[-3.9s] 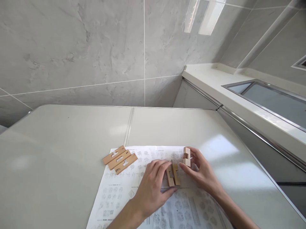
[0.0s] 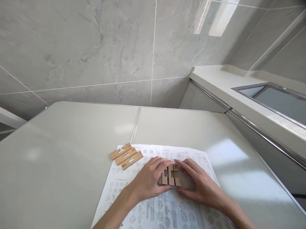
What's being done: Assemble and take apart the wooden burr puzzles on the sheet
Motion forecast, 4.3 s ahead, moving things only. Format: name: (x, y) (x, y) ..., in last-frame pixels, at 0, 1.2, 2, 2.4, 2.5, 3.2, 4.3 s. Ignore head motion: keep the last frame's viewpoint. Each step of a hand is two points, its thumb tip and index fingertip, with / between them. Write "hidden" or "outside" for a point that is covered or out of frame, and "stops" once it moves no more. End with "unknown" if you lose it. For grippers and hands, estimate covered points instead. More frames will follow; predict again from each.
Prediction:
notched wooden block marked 1: (164, 177) (160, 179) (96, 192) (99, 191) (99, 191) (95, 192) (95, 192)
notched wooden block marked 2: (171, 175) (166, 177) (103, 187) (105, 185) (105, 185) (102, 187) (102, 187)
notched wooden block marked 3: (177, 175) (171, 176) (110, 180) (113, 179) (113, 179) (110, 181) (110, 181)
left hand: (173, 190)/(177, 165) (171, 190)/(176, 165) (113, 186)/(102, 169) (115, 186)/(106, 170) (114, 186)/(106, 170) (94, 151)/(93, 148) (99, 145)/(100, 144)
right hand: (181, 186)/(174, 164) (174, 185)/(170, 166) (176, 183)/(170, 170) (176, 183)/(170, 170) (176, 183)/(169, 171) (175, 182)/(170, 172) (175, 180)/(170, 171)

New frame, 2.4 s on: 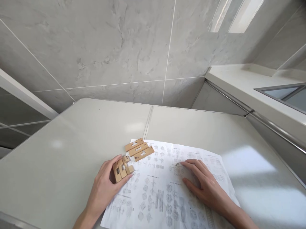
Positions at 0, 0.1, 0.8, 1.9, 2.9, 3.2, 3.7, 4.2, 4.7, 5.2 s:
left hand: (129, 172)/(121, 158) (128, 172)/(121, 158) (112, 140)/(111, 138) (116, 135)/(116, 135) (115, 135)/(116, 135) (115, 135)/(116, 135) (115, 135)/(116, 135) (116, 135)/(116, 135) (118, 138)/(120, 139) (132, 152)/(135, 153)
right hand: (187, 178)/(180, 165) (186, 178)/(180, 165) (185, 177)/(180, 167) (186, 175)/(180, 166) (185, 174)/(180, 166) (185, 174)/(180, 166) (185, 174)/(180, 166) (185, 174)/(180, 166) (178, 177)/(170, 169) (151, 160)/(144, 154)

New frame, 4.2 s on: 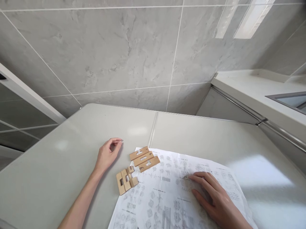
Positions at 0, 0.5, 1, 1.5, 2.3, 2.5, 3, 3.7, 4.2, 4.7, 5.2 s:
flat slotted wooden slat marked 2: (143, 159) (143, 159) (145, 159) (147, 161) (178, 167) (178, 165) (182, 163) (192, 172) (199, 186) (199, 185) (200, 183)
flat slotted wooden slat marked 3: (149, 164) (149, 164) (150, 166) (167, 185) (194, 178) (193, 179) (192, 180) (192, 181) (193, 180) (194, 180) (197, 178)
left hand: (121, 142)/(122, 142) (124, 146)/(125, 146) (138, 161)/(141, 162) (146, 164)/(145, 163) (186, 170)/(187, 166) (184, 170)/(186, 162) (180, 174)/(187, 158) (184, 184)/(198, 166) (183, 189)/(205, 182) (188, 189)/(201, 183) (185, 185)/(203, 181)
right hand: (195, 188)/(189, 179) (187, 192)/(178, 181) (158, 170)/(151, 164) (177, 185)/(179, 192) (203, 184)/(202, 195) (202, 184)/(203, 196) (201, 184)/(201, 197) (198, 189)/(196, 197) (194, 191)/(196, 206) (195, 192)/(195, 205) (196, 189)/(195, 199)

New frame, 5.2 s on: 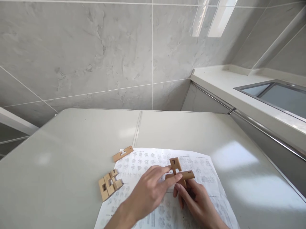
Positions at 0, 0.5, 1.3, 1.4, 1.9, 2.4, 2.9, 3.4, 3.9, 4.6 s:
flat slotted wooden slat marked 1: (123, 153) (122, 154) (151, 161) (158, 166) (175, 194) (173, 202) (171, 199) (168, 202) (165, 204) (170, 191)
flat slotted wooden slat marked 2: (181, 176) (179, 177) (172, 184) (173, 184) (164, 195) (163, 201) (162, 201) (168, 198) (166, 198) (170, 183)
flat slotted wooden slat marked 3: (178, 172) (177, 175) (169, 181) (169, 182) (163, 189) (161, 196) (161, 196) (160, 196) (162, 197) (166, 185)
left hand: (166, 182)/(179, 175) (122, 155)/(116, 158) (148, 154)/(145, 158) (154, 155)/(152, 159) (178, 168)/(181, 183) (183, 178)/(186, 193) (179, 176)/(181, 190) (175, 181)/(177, 191) (173, 183)/(174, 191) (175, 216)/(176, 176)
right hand: (176, 183)/(176, 193) (175, 186)/(176, 195) (174, 191)/(176, 202) (174, 192)/(177, 203) (175, 198)/(174, 209) (175, 200)/(172, 210) (174, 199)/(176, 212) (173, 199)/(175, 211) (172, 199)/(171, 208) (177, 191)/(174, 200)

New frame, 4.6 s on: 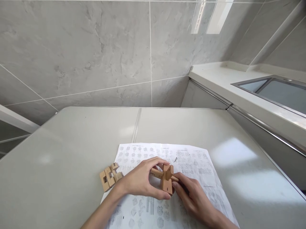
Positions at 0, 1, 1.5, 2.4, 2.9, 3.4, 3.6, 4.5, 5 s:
flat slotted wooden slat marked 1: (167, 181) (175, 169) (195, 148) (201, 150) stops
flat slotted wooden slat marked 2: (167, 174) (173, 163) (194, 145) (200, 149) stops
flat slotted wooden slat marked 3: (164, 176) (173, 166) (197, 148) (201, 149) (203, 148) stops
notched wooden block marked 1: (104, 181) (104, 181) (102, 183) (99, 185) (145, 181) (162, 178) (160, 176) (167, 173) (168, 174)
notched wooden block marked 2: (110, 177) (110, 177) (109, 177) (107, 178) (152, 176) (167, 175) (166, 176) hidden hidden
notched wooden block marked 3: (116, 172) (116, 172) (116, 172) (110, 175) (156, 176) (173, 176) (172, 176) (169, 175) (169, 175)
left hand: (171, 203)/(173, 168) (173, 187)/(167, 151) (129, 174)/(123, 154) (117, 180)/(111, 163) (162, 189)/(159, 162) (177, 197)/(174, 163) (169, 197)/(166, 169) (177, 195)/(171, 166) (181, 195)/(172, 168)
right hand: (174, 182)/(172, 189) (184, 170)/(179, 175) (206, 150)/(204, 152) (210, 150)/(210, 154) (220, 152)/(221, 160) (178, 185)/(178, 181) (174, 187)/(174, 181) (177, 177)/(173, 177) (177, 178)/(174, 175)

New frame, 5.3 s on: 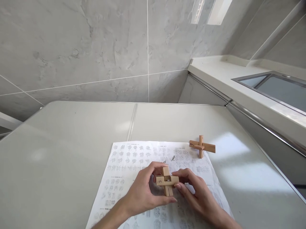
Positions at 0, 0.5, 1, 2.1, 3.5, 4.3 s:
notched wooden block marked 1: (167, 181) (169, 188) (170, 186) (169, 187) (156, 167) (164, 177)
notched wooden block marked 2: hidden hidden hidden hidden (175, 170) (178, 178)
notched wooden block marked 3: (167, 181) (168, 181) (169, 180) (168, 180) (154, 162) (162, 171)
left hand: (180, 204)/(169, 172) (180, 212)/(171, 175) (180, 209)/(172, 174) (178, 207)/(171, 176) (168, 179)/(156, 158) (175, 192)/(166, 167)
right hand: (176, 183)/(172, 178) (176, 181)/(172, 181) (177, 179)/(173, 180) (176, 179)/(173, 179) (179, 174)/(173, 163) (177, 182)/(173, 177)

